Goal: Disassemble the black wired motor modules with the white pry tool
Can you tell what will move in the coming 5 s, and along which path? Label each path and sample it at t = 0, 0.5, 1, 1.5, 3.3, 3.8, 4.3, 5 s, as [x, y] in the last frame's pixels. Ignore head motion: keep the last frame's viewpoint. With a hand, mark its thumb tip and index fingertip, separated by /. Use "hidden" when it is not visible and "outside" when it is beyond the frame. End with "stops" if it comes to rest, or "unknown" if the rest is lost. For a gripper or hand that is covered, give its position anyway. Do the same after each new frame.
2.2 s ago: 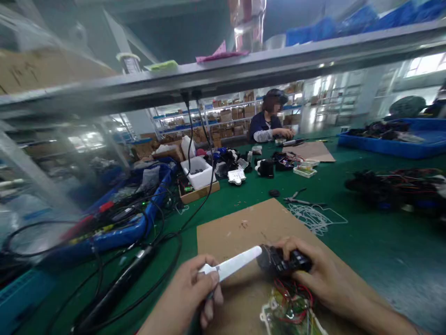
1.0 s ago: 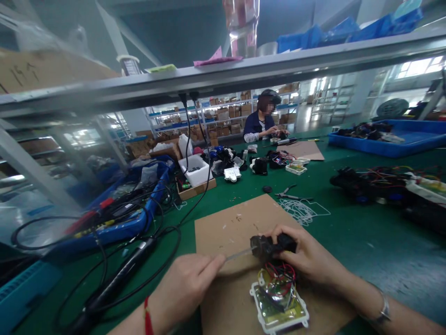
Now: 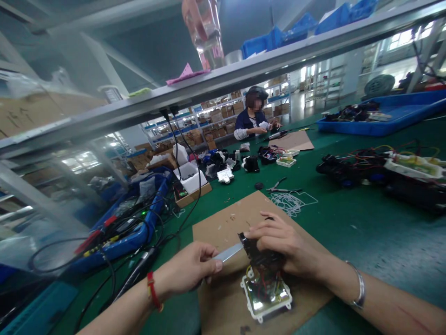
flat silver wrench (pry tool): [223, 257] [225, 246] [215, 252] [211, 258] stops
black module wired to white circuit-board cover: [259, 249] [260, 244] [257, 240] [262, 230] hidden [250, 241] [256, 291] [252, 240]
left hand: [227, 266]/[215, 278] [218, 252]/[213, 258] [213, 253]/[212, 253] [255, 283]/[248, 256] unknown
right hand: [268, 253]/[260, 258] [260, 247]/[260, 245] [257, 245]/[255, 232] [262, 225]/[264, 222] outside/[226, 322] unknown

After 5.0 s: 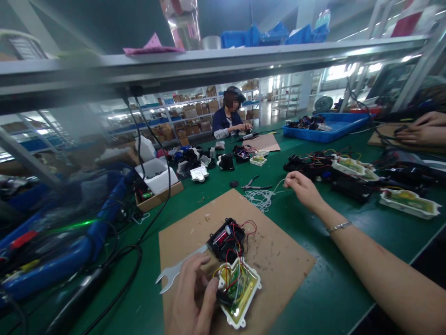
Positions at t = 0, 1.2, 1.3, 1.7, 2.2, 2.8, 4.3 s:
black module wired to white circuit-board cover: [227, 241] [224, 252] [224, 252] [227, 245] stops
thin white gasket: [279, 186] [231, 286] [231, 290] [237, 288] [238, 297] [248, 282] [266, 298]
left hand: [212, 278]/[207, 259] [224, 300]/[222, 287] [223, 305]/[222, 292] [214, 312]/[216, 284] [213, 304]/[218, 274] [221, 281]/[227, 275] outside
right hand: [287, 180]/[286, 182] [242, 298]/[235, 277] [248, 296]/[238, 281] [259, 280]/[256, 282] [266, 282]/[261, 283] [272, 261]/[276, 258] [291, 299]/[286, 300]

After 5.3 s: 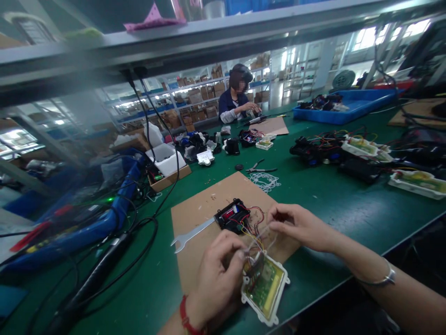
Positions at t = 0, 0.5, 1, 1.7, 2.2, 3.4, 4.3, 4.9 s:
thin white gasket: [258, 238] [253, 218] [236, 213] [229, 211] [233, 207] [237, 205] [229, 210] [230, 209]
left hand: [242, 251]/[248, 259] [237, 227]/[240, 227] [223, 225]/[223, 226] [220, 222]/[214, 216] [225, 218]/[229, 207] [230, 214]/[239, 203] [213, 245]/[231, 236] [230, 247]/[246, 232]
right hand: [269, 229]/[271, 231] [263, 203]/[263, 203] [246, 210]/[245, 200] [240, 208]/[244, 203] [238, 208]/[242, 203] [238, 203]/[242, 203] stops

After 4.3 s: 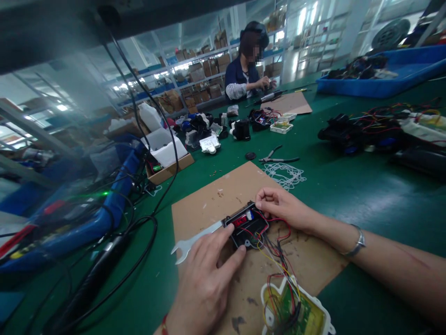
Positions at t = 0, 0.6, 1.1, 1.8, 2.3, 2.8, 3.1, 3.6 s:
thin white gasket: [240, 214] [241, 212] [242, 210] [250, 207] [247, 207] [241, 212] stops
left hand: [222, 262]/[244, 250] [243, 261]/[265, 245] [250, 255]/[263, 237] [263, 252]/[265, 228] [257, 249]/[266, 229] [215, 261]/[243, 246] [210, 257]/[239, 239] [205, 260]/[219, 226]
right hand: [254, 206]/[259, 207] [254, 206]/[259, 207] [254, 206]/[258, 207] [259, 215]/[258, 208] [255, 213]/[258, 208] [256, 211]/[259, 208] [256, 212]/[260, 208] [282, 199]/[275, 216]

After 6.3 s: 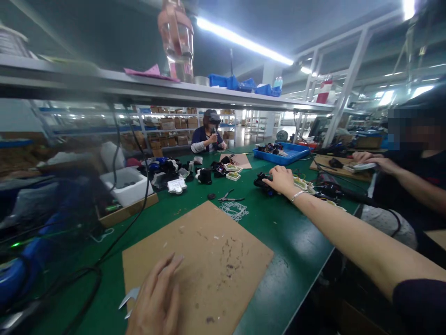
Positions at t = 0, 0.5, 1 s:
black module with blue battery wired to white circuit-board cover: [266, 181] [272, 166] [293, 121]
left hand: [174, 284]/[180, 260] [167, 277]/[178, 256] [168, 278]/[176, 258]
right hand: [265, 180]/[270, 175] [276, 159]/[278, 161] [307, 114]/[304, 115]

